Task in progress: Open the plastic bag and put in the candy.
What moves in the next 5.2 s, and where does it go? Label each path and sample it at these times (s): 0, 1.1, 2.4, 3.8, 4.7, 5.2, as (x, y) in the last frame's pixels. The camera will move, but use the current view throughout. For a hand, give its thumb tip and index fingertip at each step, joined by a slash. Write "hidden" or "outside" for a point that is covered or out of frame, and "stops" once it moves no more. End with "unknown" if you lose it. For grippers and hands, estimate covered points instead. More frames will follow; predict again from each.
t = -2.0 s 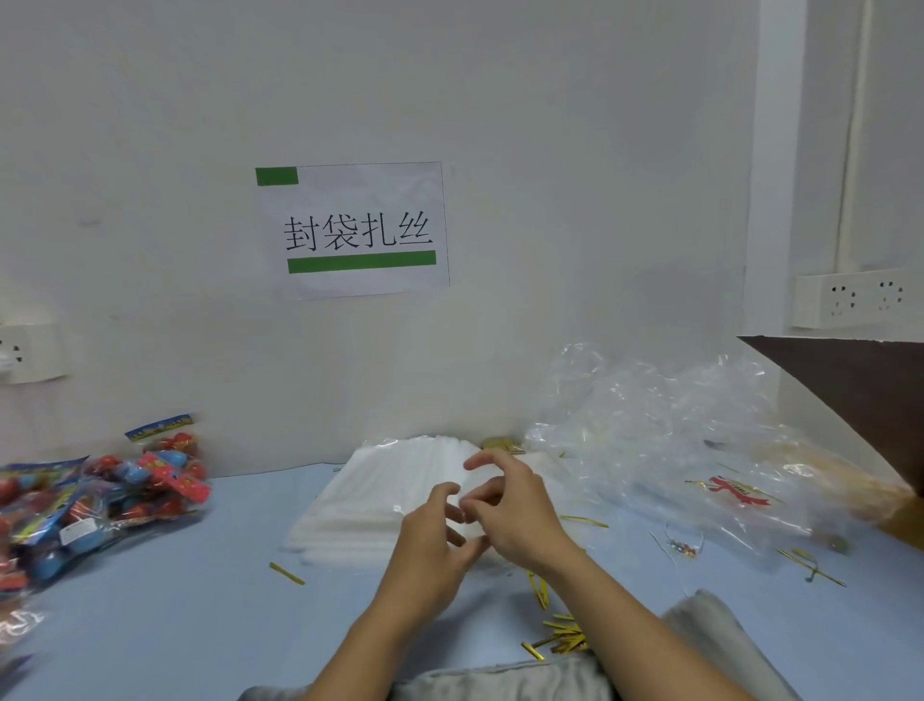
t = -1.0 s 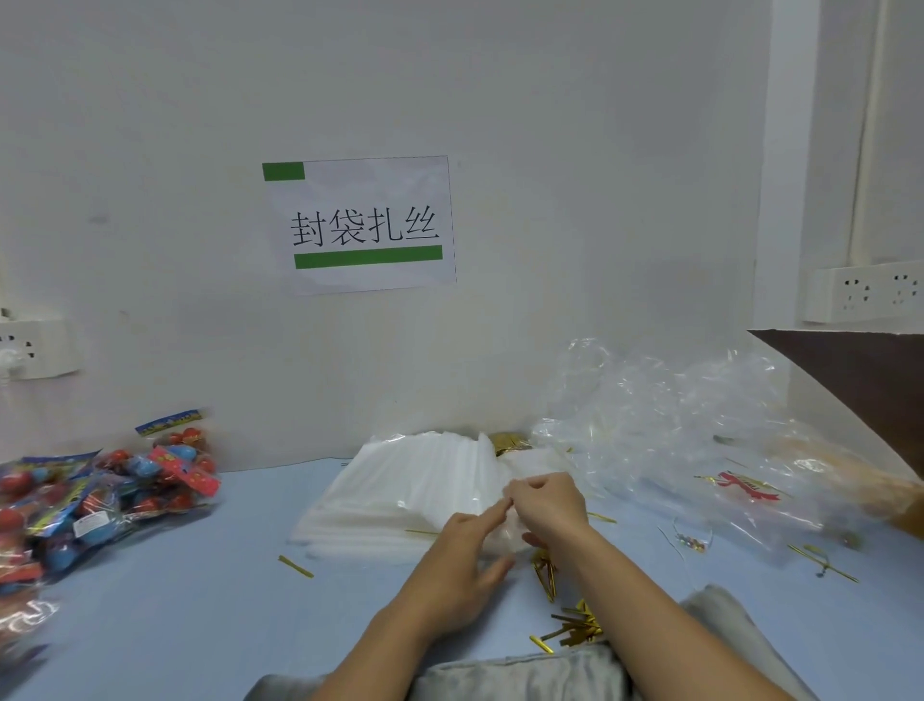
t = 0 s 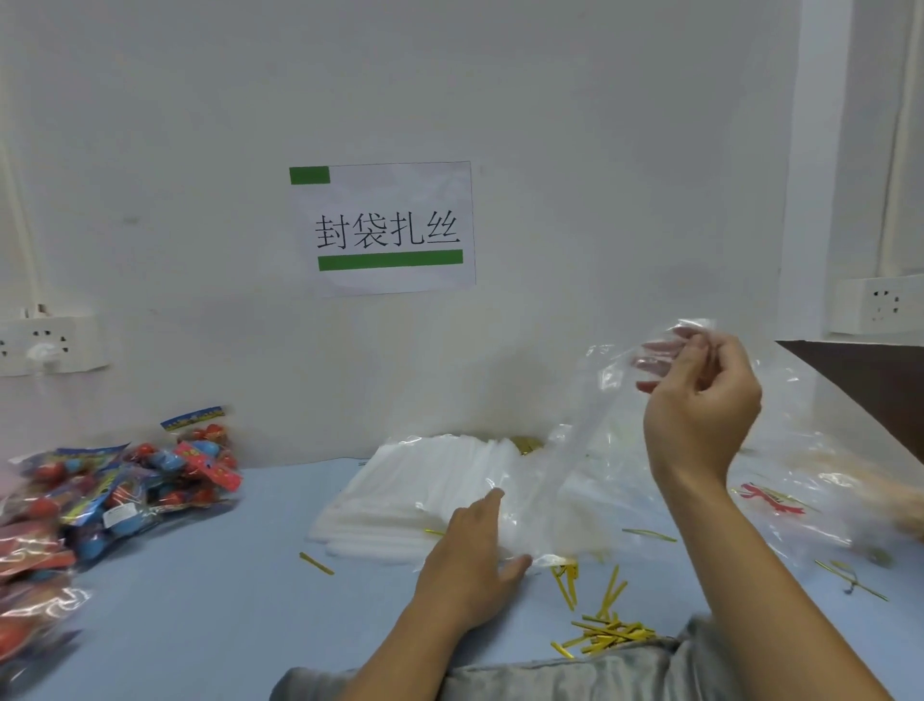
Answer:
clear plastic bag: (592, 426) (439, 485) (463, 504) (458, 500) (468, 482) (464, 481)
left hand: (528, 548)/(503, 484) (424, 461)/(422, 463) (477, 471)/(484, 483) (418, 471)/(433, 472) (495, 483)/(432, 437) (453, 482)/(427, 449)
right hand: (707, 340)/(675, 330) (472, 496)/(471, 466) (464, 497)/(449, 488) (482, 479)/(484, 482) (515, 457)/(520, 454) (494, 474)/(497, 465)

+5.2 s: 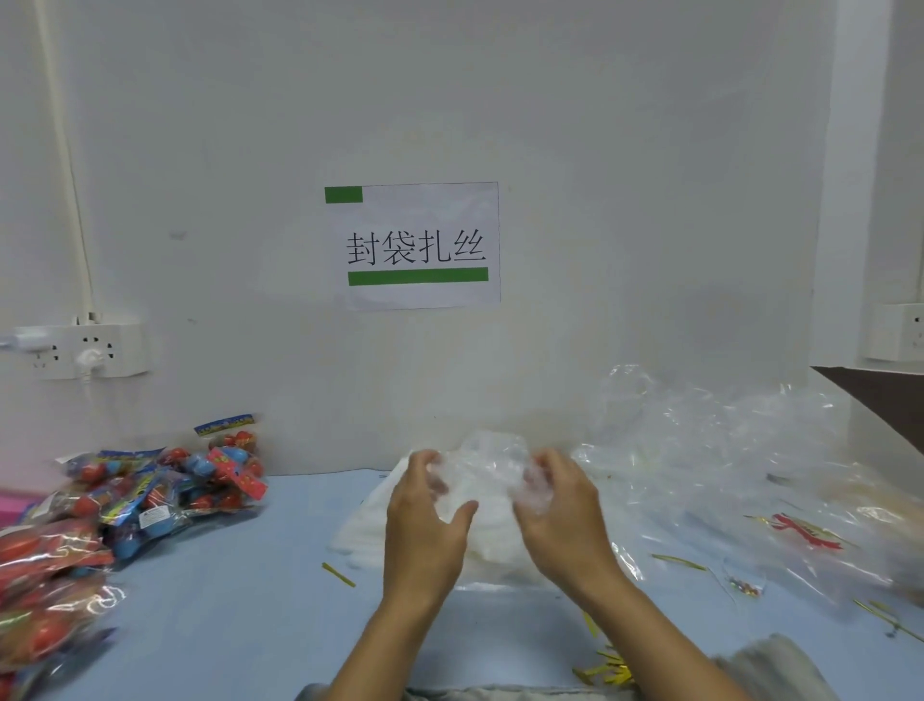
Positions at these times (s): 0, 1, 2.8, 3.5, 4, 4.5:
clear plastic bag: (488, 499) (478, 510) (425, 542) (489, 541) (476, 572) (432, 580)
candy packet with blue header: (55, 619) (55, 619) (55, 619) (55, 619) (55, 619) (76, 618)
left hand: (476, 500)/(452, 465) (474, 493)/(459, 437) (382, 520)/(385, 503) (499, 530)/(440, 450) (314, 524)/(279, 507) (182, 595)/(187, 557)
right hand: (518, 493)/(521, 485) (503, 501)/(507, 509) (563, 503)/(566, 497) (541, 488)/(536, 451) (482, 496)/(455, 482) (484, 497)/(455, 484)

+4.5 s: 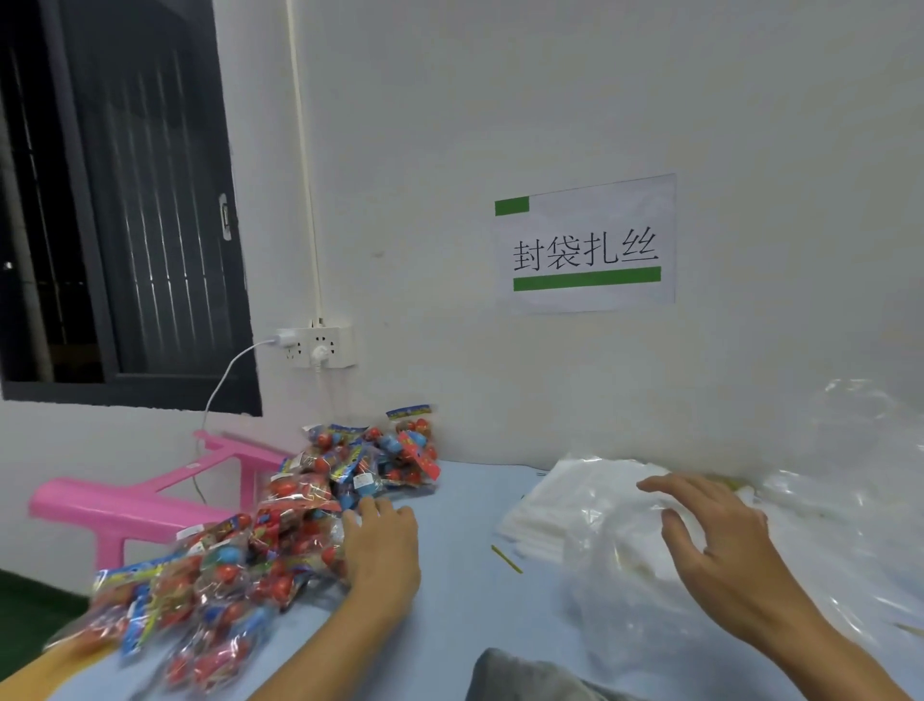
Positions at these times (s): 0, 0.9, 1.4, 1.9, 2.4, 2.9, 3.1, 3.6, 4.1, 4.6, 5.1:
clear plastic bag: (642, 578) (655, 622) stops
candy packet with blue header: (321, 546) (658, 492) (671, 497) (690, 496) (756, 474) (696, 472) (680, 477) (651, 466) (684, 469) (730, 485) (710, 531)
candy packet with red header: (299, 494) (299, 494) (299, 494) (301, 479) (602, 420) (640, 463) (644, 466) (634, 452) (686, 458) (748, 467) (714, 496)
left hand: (387, 547)/(389, 517) (715, 552)/(686, 453) (392, 505)/(381, 501) (354, 453)/(364, 449) (578, 423)/(571, 397) (619, 470)/(616, 462) (613, 455)/(632, 455) (619, 447)/(620, 452) (713, 486)/(700, 458) (681, 457)/(690, 451) (689, 450)/(687, 466)
right hand: (664, 511)/(631, 493) (690, 459)/(635, 478) (681, 495)/(676, 479) (694, 491)/(688, 477) (760, 472)/(769, 458) (706, 462)/(713, 448) (685, 473)/(698, 458) (672, 470)/(729, 448) (680, 447)/(666, 441) (699, 460)/(694, 454) (670, 472)/(649, 482)

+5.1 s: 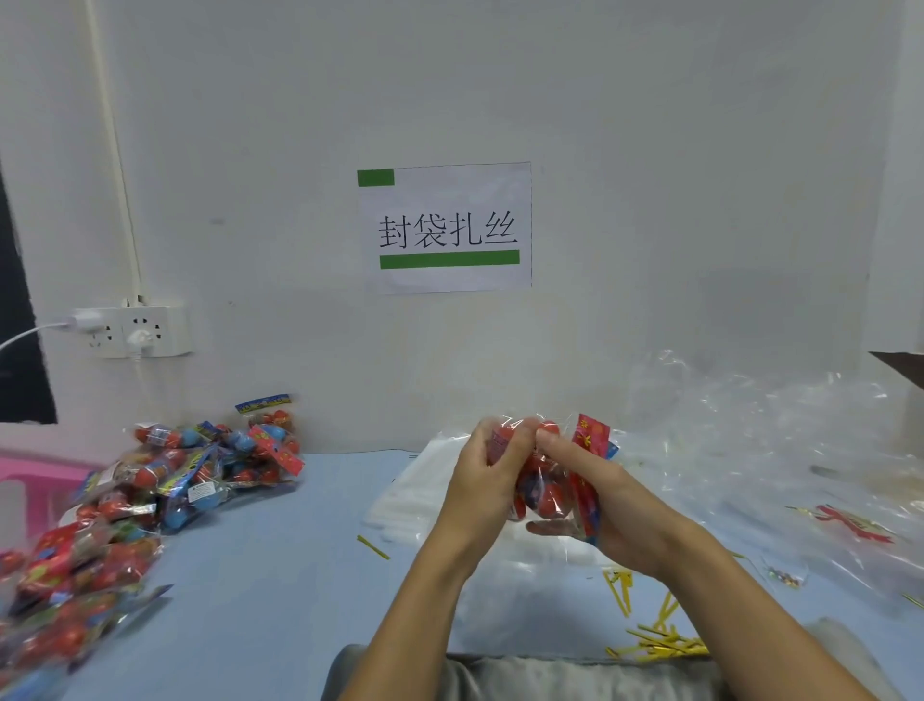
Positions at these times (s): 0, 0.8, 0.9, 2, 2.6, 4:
clear plastic bag: (505, 585) (505, 585) (505, 585) (499, 528) (503, 430) (527, 440)
candy packet with blue header: (552, 489) (545, 493) (548, 493) (572, 535) (564, 496) (531, 472)
candy packet with red header: (556, 455) (548, 458) (552, 454) (580, 492) (583, 466) (540, 461)
left hand: (536, 416)/(537, 431) (516, 409)/(507, 446) (512, 404)/(517, 439) (484, 455)/(490, 463) (552, 454)/(549, 457) (505, 418)/(483, 394)
right hand: (520, 438)/(504, 450) (517, 425)/(502, 438) (514, 432)/(501, 433) (535, 490)/(566, 514) (547, 440)/(539, 461) (490, 489)/(500, 454)

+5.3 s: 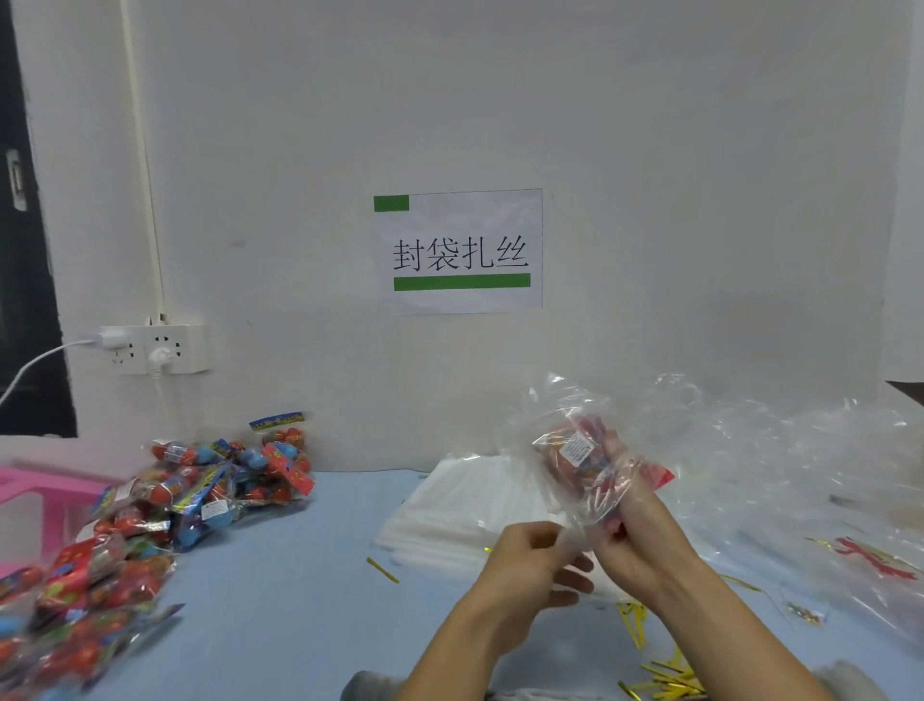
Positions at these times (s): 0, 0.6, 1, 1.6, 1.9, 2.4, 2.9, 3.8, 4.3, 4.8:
clear plastic bag: (566, 455) (575, 462) (589, 468) (553, 464) (597, 467) (626, 471) (578, 490) (585, 500) (604, 481) (623, 469)
candy packet with blue header: (580, 465) (593, 470) (594, 472) (555, 490) (590, 484) (621, 464) (567, 507) (578, 507) (586, 481) (613, 479)
candy packet with red header: (599, 455) (617, 460) (621, 458) (564, 490) (584, 464) (631, 453) (582, 476) (597, 493) (612, 467) (632, 462)
left hand: (591, 537)/(593, 551) (555, 530)/(553, 529) (495, 467)/(481, 455) (580, 472)/(586, 462) (579, 467)/(568, 445) (593, 513)/(595, 536) (528, 452)/(531, 462) (563, 464)/(572, 458) (593, 462)/(586, 473) (544, 447)/(550, 471)
right hand: (592, 443)/(572, 430) (594, 435)/(575, 427) (598, 462)/(601, 459) (540, 505)/(528, 517) (557, 480)/(563, 466) (595, 460)/(627, 441) (556, 454)/(529, 457) (545, 493)/(542, 499) (582, 474)/(577, 466) (612, 443)/(595, 450)

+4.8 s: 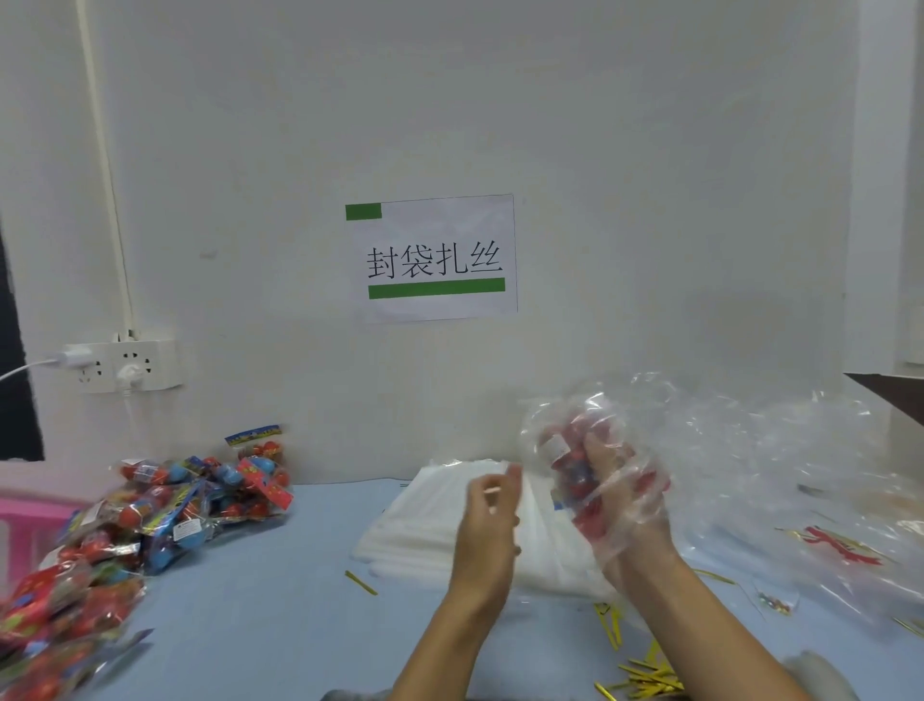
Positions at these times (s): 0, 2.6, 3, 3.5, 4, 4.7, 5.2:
clear plastic bag: (595, 470) (593, 479) (585, 553) (579, 554) (514, 542) (505, 514) (514, 522)
candy packet with blue header: (585, 480) (569, 477) (555, 575) (554, 592) (495, 591) (506, 576) (521, 593)
candy packet with red header: (603, 463) (593, 457) (569, 538) (579, 565) (518, 557) (504, 539) (517, 554)
left hand: (513, 451)/(523, 475) (475, 461)/(473, 454) (577, 564)/(562, 485) (506, 494)/(516, 501) (446, 483)/(461, 495) (434, 490)/(446, 493) (428, 493)/(449, 491)
right hand: (583, 444)/(568, 452) (554, 460)/(560, 465) (521, 544)/(541, 563) (562, 503)/(590, 527) (660, 528)/(644, 522) (550, 487)/(554, 495) (556, 489)/(555, 501)

